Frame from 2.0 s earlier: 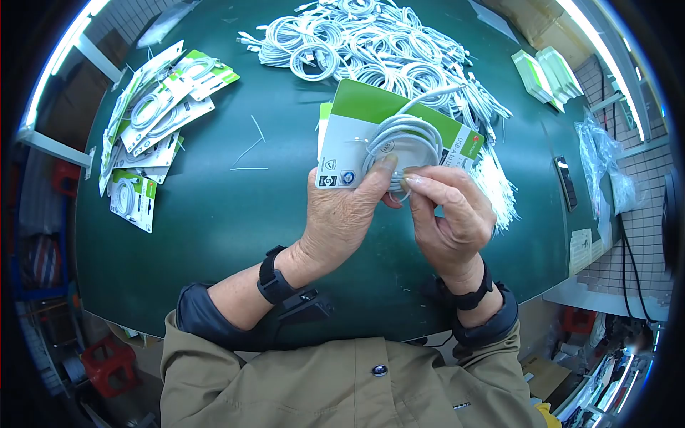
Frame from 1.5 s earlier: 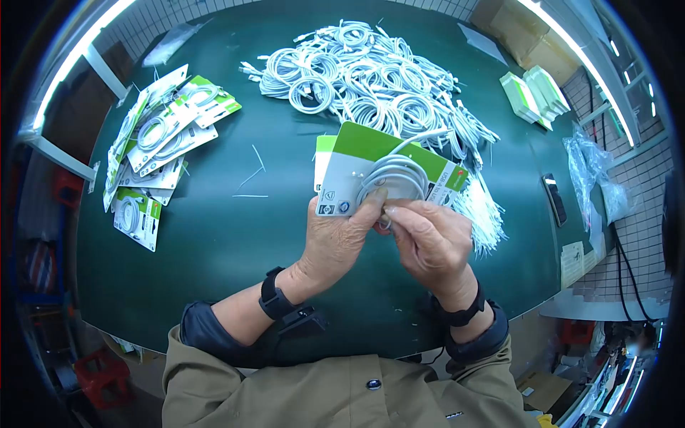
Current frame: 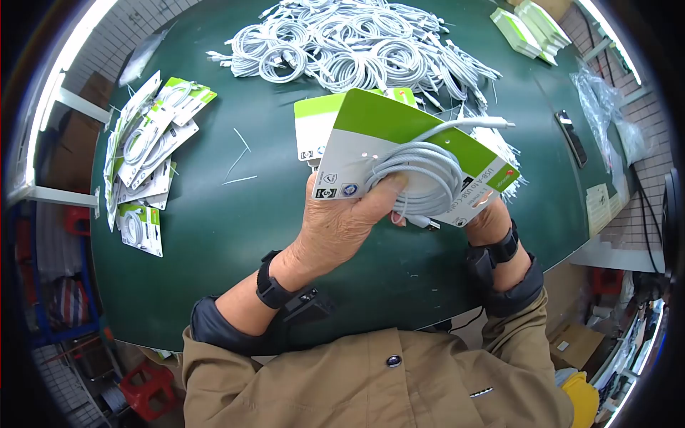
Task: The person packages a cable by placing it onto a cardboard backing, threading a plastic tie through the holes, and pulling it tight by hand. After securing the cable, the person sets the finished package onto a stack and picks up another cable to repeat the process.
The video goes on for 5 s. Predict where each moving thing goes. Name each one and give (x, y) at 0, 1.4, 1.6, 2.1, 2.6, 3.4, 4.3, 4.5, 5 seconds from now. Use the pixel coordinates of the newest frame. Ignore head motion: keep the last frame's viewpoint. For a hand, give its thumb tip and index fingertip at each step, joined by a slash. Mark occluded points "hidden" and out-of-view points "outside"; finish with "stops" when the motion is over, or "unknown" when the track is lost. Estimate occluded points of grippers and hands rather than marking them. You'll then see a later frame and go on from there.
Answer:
green and white cardboard backing: (409, 158) (413, 183) (411, 175) (399, 174) (366, 153) (376, 185) (365, 178) stops
coiled white USB cable: (417, 180) (410, 198) (408, 187) (394, 189) (364, 164) (363, 191) (366, 191) stops
left hand: (400, 184)/(402, 159) (409, 211)/(406, 182) (408, 207)/(403, 170) (394, 197)/(390, 172) (356, 176)/(341, 148) (342, 192)/(356, 162) (343, 189)/(349, 185) (344, 189)/(355, 178) (341, 189)/(351, 183)
right hand: (446, 190)/(433, 186) (401, 164)/(402, 158) (402, 153)/(403, 155) (422, 161)/(420, 160) (418, 153)/(413, 137) (387, 180)/(389, 150) (383, 187)/(384, 172) stops

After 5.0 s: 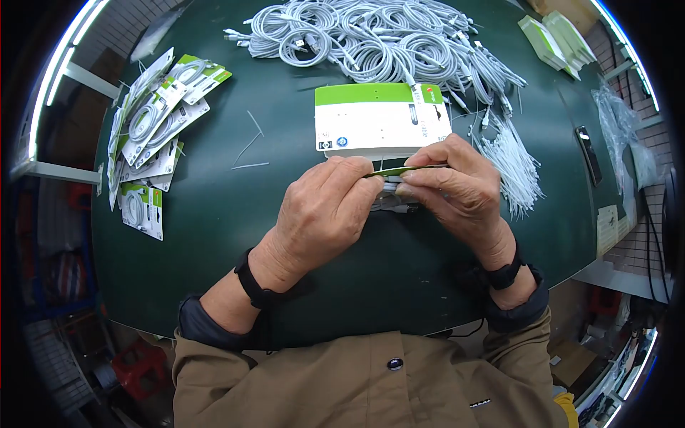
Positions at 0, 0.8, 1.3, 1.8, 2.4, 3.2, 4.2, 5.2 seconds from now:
green and white cardboard backing: (391, 180) (414, 190) (416, 193) (417, 197) (430, 212) (438, 234) stops
coiled white USB cable: (391, 195) (400, 201) (402, 203) (405, 206) (420, 223) (430, 241) stops
white plastic zip tie: (382, 164) (394, 169) (397, 171) (401, 173) (417, 187) (421, 209) stops
white plastic zip tie: hidden (471, 135) (458, 139) (457, 147) (477, 158) (431, 180) (427, 185) (423, 189)
right hand: (403, 191)/(409, 177) (463, 151)/(475, 149) (465, 150)/(473, 150) (466, 150)/(472, 150) (479, 126)/(474, 133) (438, 147)/(434, 155) (429, 157)/(426, 167) (427, 160)/(424, 174)

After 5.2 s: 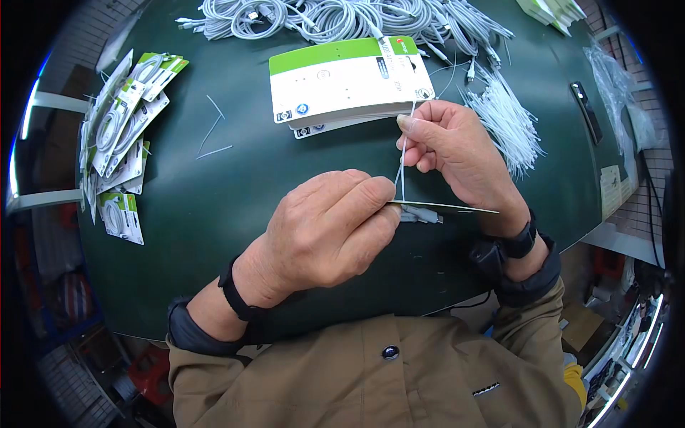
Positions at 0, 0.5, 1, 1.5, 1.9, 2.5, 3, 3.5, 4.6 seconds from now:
green and white cardboard backing: (423, 205) (424, 206) (426, 202) (418, 203) (404, 209) (368, 204) (370, 208) (378, 215) (382, 219)
coiled white USB cable: (413, 215) (414, 215) (415, 211) (410, 216) (384, 223) (368, 202) (368, 206) (376, 213) (382, 218)
white plastic zip tie: (404, 152) (400, 156) (406, 206) (412, 217) (388, 155) (359, 133) (354, 133) (369, 144) (374, 146)
left hand: (384, 219)/(385, 211) (385, 214)/(384, 210) (382, 208)/(385, 204) (378, 207)/(384, 208) (362, 205)/(372, 192) (345, 181)/(352, 166) (348, 187)/(356, 171) (354, 190)/(356, 180) (360, 196)/(363, 189)
right hand: (404, 117)/(403, 134) (398, 124)/(398, 142) (401, 176)/(401, 174) (403, 177)/(393, 169) (405, 151)/(399, 150) (384, 177)/(384, 166) (383, 179)/(380, 161) (373, 161)/(368, 149) (369, 136)/(378, 130)

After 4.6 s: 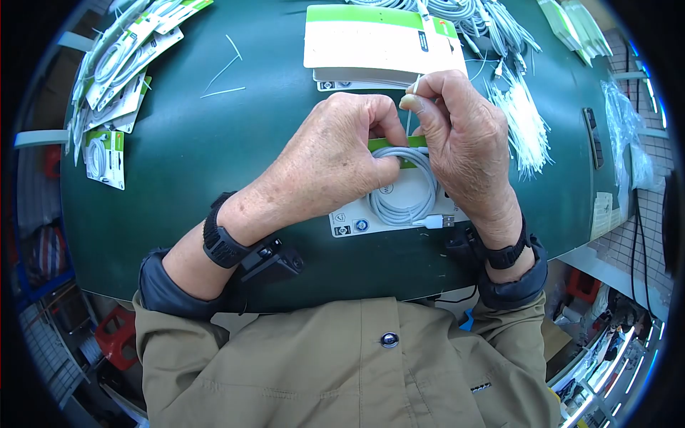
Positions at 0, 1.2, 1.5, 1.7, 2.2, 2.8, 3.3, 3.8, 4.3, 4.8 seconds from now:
green and white cardboard backing: (402, 187) (395, 179) (390, 170) (388, 168) (385, 166) (385, 173) (385, 172) (383, 180) (405, 159) (420, 170)
coiled white USB cable: (402, 186) (396, 178) (390, 169) (388, 167) (387, 166) (386, 172) (385, 172) (385, 178) (391, 163) (404, 177)
white plastic zip tie: hidden hidden hidden hidden hidden hidden hidden hidden (403, 209) (415, 224)
white plastic zip tie: (411, 109) (425, 162) (417, 171) (413, 149) (415, 141) (414, 149) (410, 146) (396, 145) (396, 129) (411, 142)
left hand: (383, 159)/(387, 152) (383, 148)/(395, 140) (377, 141)/(393, 130) (374, 139)/(391, 128) (366, 136)/(389, 126) (365, 144)/(391, 134) (365, 143)/(391, 133) (376, 149)/(394, 139) (359, 132)/(391, 117) (371, 147)/(408, 131)
right hand: (408, 99)/(420, 94) (416, 163)/(396, 144) (426, 175)/(406, 157) (423, 168)/(407, 152) (419, 172)/(427, 172) (410, 176)/(424, 177) (408, 173)/(418, 173) (402, 164)/(398, 159) (491, 86)/(490, 70) (475, 170)/(416, 119)

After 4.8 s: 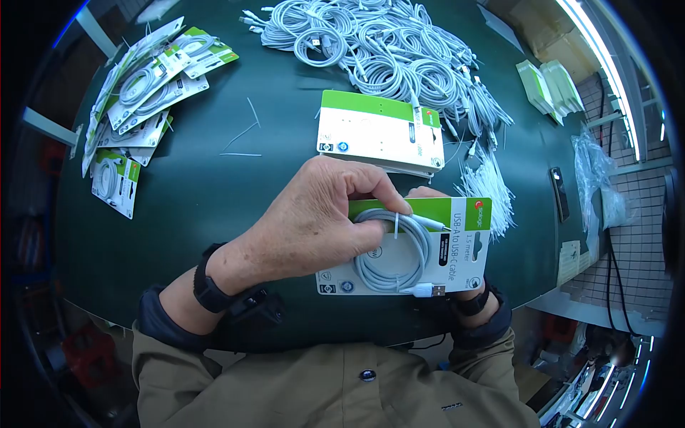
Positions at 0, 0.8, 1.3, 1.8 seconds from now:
green and white cardboard backing: (402, 246) (408, 254) (410, 252) (388, 213)
coiled white USB cable: (391, 250) (403, 260) (408, 260) (377, 217)
white plastic zip tie: (397, 225) (399, 210) (393, 200) (389, 210)
left hand: (369, 228)/(396, 217) (383, 264)/(411, 248) (381, 248)/(390, 246) (354, 209)/(377, 193)
right hand: (441, 245)/(401, 204) (411, 210)/(414, 211) (406, 214)/(405, 213) (403, 220)/(413, 208)

